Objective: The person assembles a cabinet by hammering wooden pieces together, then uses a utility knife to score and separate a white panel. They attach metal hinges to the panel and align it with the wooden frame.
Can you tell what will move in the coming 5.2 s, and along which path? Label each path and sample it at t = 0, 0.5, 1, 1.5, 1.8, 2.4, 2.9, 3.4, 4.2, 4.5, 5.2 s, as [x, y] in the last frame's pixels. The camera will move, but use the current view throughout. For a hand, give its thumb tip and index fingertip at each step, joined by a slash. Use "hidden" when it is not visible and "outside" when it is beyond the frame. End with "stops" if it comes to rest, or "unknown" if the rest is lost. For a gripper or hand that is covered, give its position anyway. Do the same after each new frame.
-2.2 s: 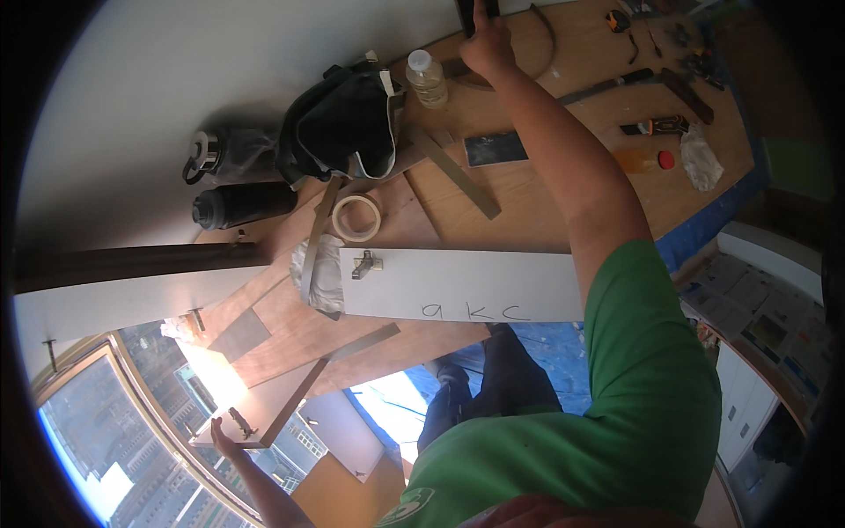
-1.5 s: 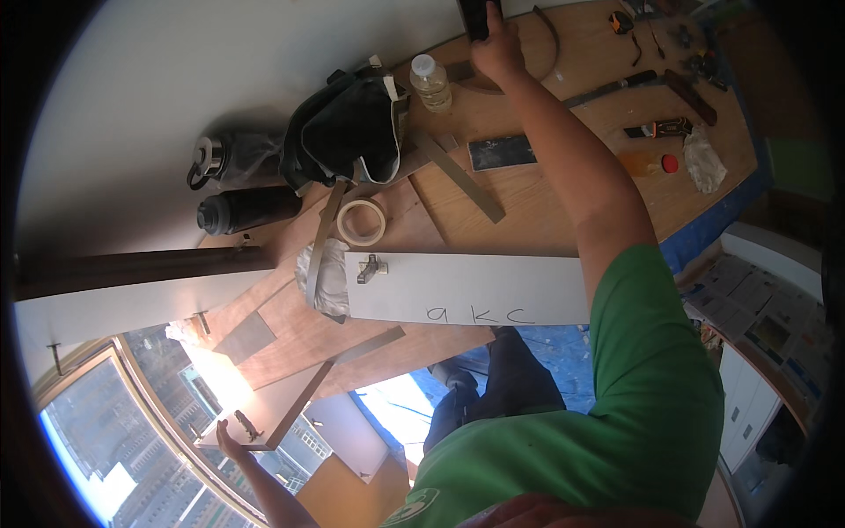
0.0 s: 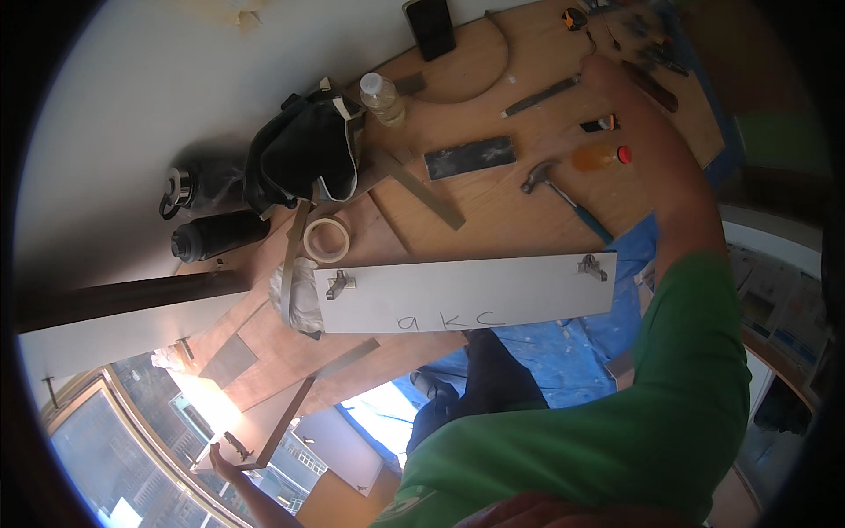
white cabinet door with hinges and wood-grain edge: [261, 425] [265, 431] [263, 435] [262, 434] [264, 431] [250, 444] [253, 436] [264, 433] stops
black and orange utility knife: [601, 124] [601, 124] [596, 126] [652, 94] [655, 183] [384, 443] [339, 440] [338, 403] [332, 400] [329, 402] [330, 408]
left hand: [209, 444]/[212, 439] [211, 451]/[213, 445] [215, 457]/[216, 451] [213, 452]/[221, 448] [213, 446]/[222, 444] [228, 455]/[233, 438] [251, 447]/[243, 443] stops
right hand: [585, 73]/[585, 70] [618, 109]/[615, 101] [634, 132]/[624, 117] [660, 87]/[667, 78] [690, 114]/[677, 99] [421, 393]/[426, 392] [363, 417]/[365, 413] [354, 402]/[348, 386] [351, 395]/[344, 380] [350, 396]/[343, 381] [358, 398]/[350, 382]

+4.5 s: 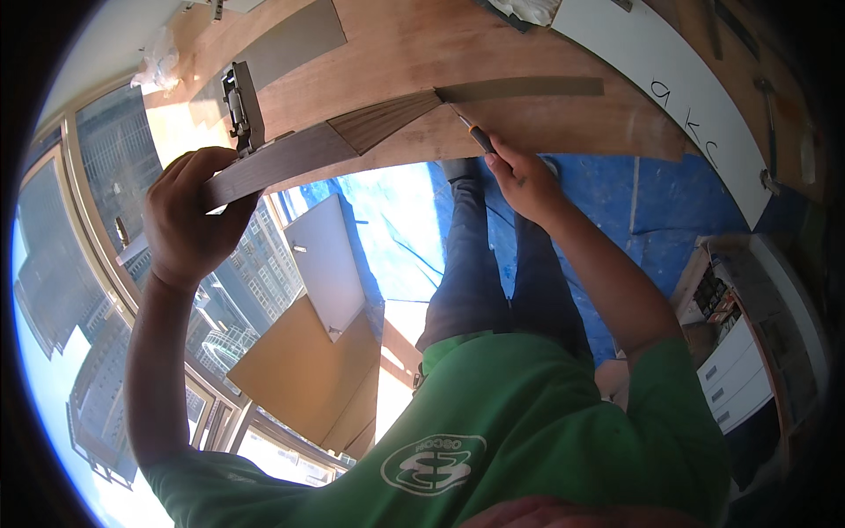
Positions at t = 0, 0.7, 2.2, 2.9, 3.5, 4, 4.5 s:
black and orange utility knife: [481, 137] [488, 146] [479, 134] [491, 145] [482, 135] [496, 148] [478, 130]
right hand: [488, 156]/[484, 130] [497, 166]/[494, 137] [486, 153]/[483, 124] [498, 165]/[493, 136] [487, 153]/[484, 124] [504, 169]/[500, 142] [485, 148]/[481, 126]

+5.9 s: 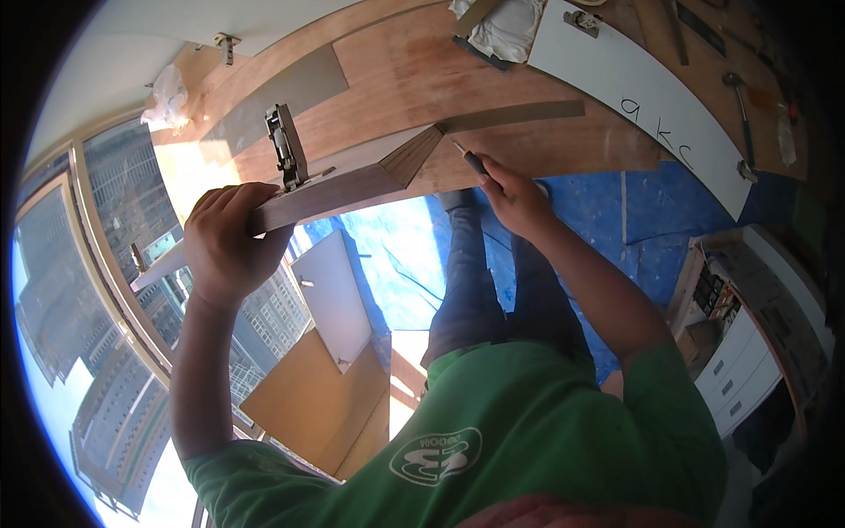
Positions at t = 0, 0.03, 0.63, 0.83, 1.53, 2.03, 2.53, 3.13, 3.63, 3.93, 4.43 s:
white cabinet door with hinges and wood-grain edge: [333, 178] [333, 178] [334, 177] [336, 175] [335, 178] [333, 178] [333, 175] [334, 179] [331, 188] [327, 192] [316, 192]
black and orange utility knife: [473, 161] [473, 161] [482, 163] [490, 175] [481, 159] [488, 174] [485, 164] [492, 172] [449, 94] [441, 88] [467, 83]
left hand: [281, 214]/[272, 194] [281, 213]/[272, 193] [282, 204]/[273, 189] [283, 206]/[273, 191] [284, 208]/[275, 193] [286, 206]/[275, 193] [290, 204]/[275, 192] [288, 209]/[279, 199] [295, 217]/[283, 205] [297, 220]/[285, 207] [296, 205]/[281, 206]
right hand: [482, 179]/[479, 155] [481, 179]/[478, 155] [490, 179]/[487, 156] [498, 188]/[494, 165] [488, 176]/[483, 154] [496, 189]/[493, 166] [492, 179]/[487, 157] [495, 189]/[494, 166] [467, 111]/[469, 86] [463, 112]/[464, 84] [517, 126]/[518, 99]

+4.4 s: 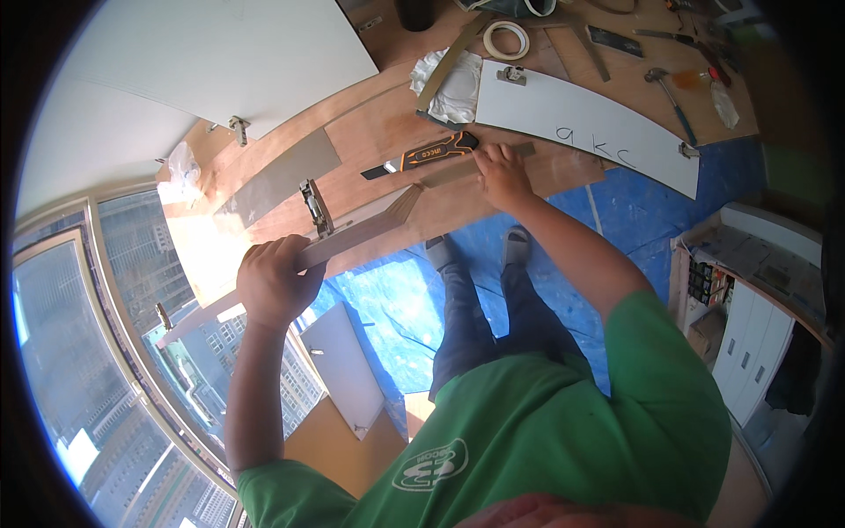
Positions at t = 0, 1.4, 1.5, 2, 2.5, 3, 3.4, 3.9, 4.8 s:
white cabinet door with hinges and wood-grain edge: [330, 242] [321, 241] [321, 241] [294, 243] stops
brown edge-banding strip: [475, 165] [582, 341] [586, 332] [623, 305] [623, 290] [622, 277] [625, 272] [621, 284] [615, 288]
left hand: [316, 253]/[304, 253] [320, 234]/[296, 233] [320, 235]/[293, 235] [246, 187]/[269, 194] [274, 178]/[268, 203] [274, 184]/[268, 204] stops
right hand: [480, 178]/[476, 156] [577, 333]/[575, 343] [580, 322]/[578, 332] [614, 285]/[614, 292] [615, 278]/[616, 284] [614, 266]/[616, 270] [617, 262]/[619, 268] [614, 276]/[614, 282] [610, 282]/[609, 286]

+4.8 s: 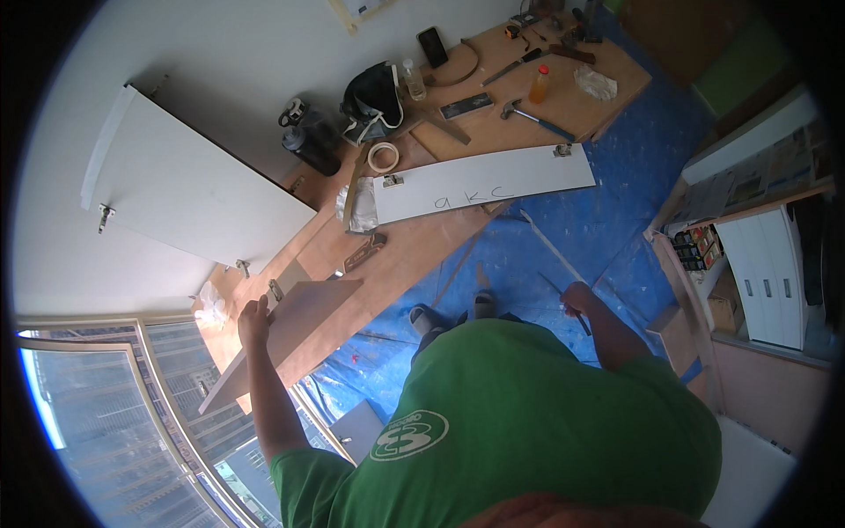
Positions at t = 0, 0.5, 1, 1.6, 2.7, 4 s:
brown edge-banding strip: [565, 301] [564, 306] [564, 312] [544, 261] [562, 290] [559, 295]
right hand: [560, 298]/[562, 302] [560, 308]/[565, 310] [559, 310]/[565, 309] [537, 264]/[544, 254] [559, 297]/[563, 292] [550, 296]/[558, 293]

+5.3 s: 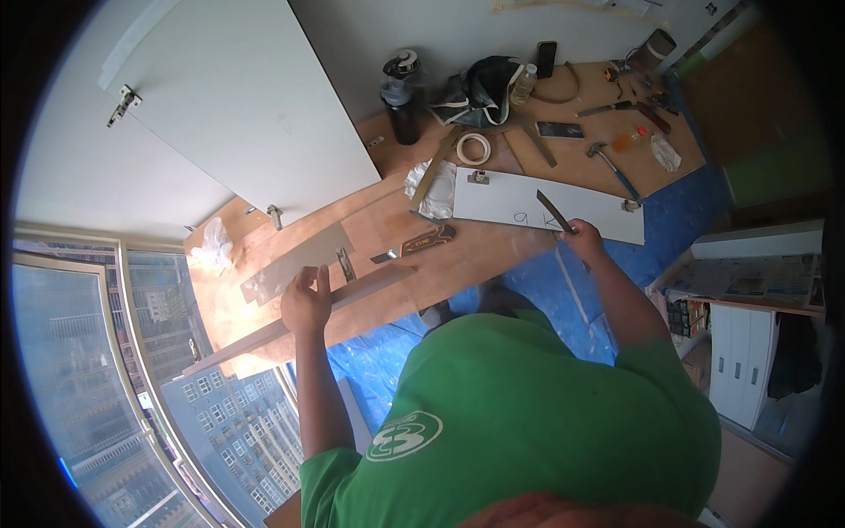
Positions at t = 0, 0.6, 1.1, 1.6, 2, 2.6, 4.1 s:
brown edge-banding strip: [561, 224] [524, 151] [530, 158] stops
left hand: [324, 266]/[318, 275] [311, 277]/[305, 285] [294, 317]/[257, 332] [305, 328]/[277, 348] [302, 326]/[275, 350] [291, 328]/[270, 341] [282, 323]/[271, 337]
right hand: [562, 237]/[568, 232] [534, 159]/[541, 147] [528, 179]/[529, 169] [531, 185]/[531, 177] [524, 180]/[524, 175] [510, 223]/[507, 220] [512, 254]/[515, 254]

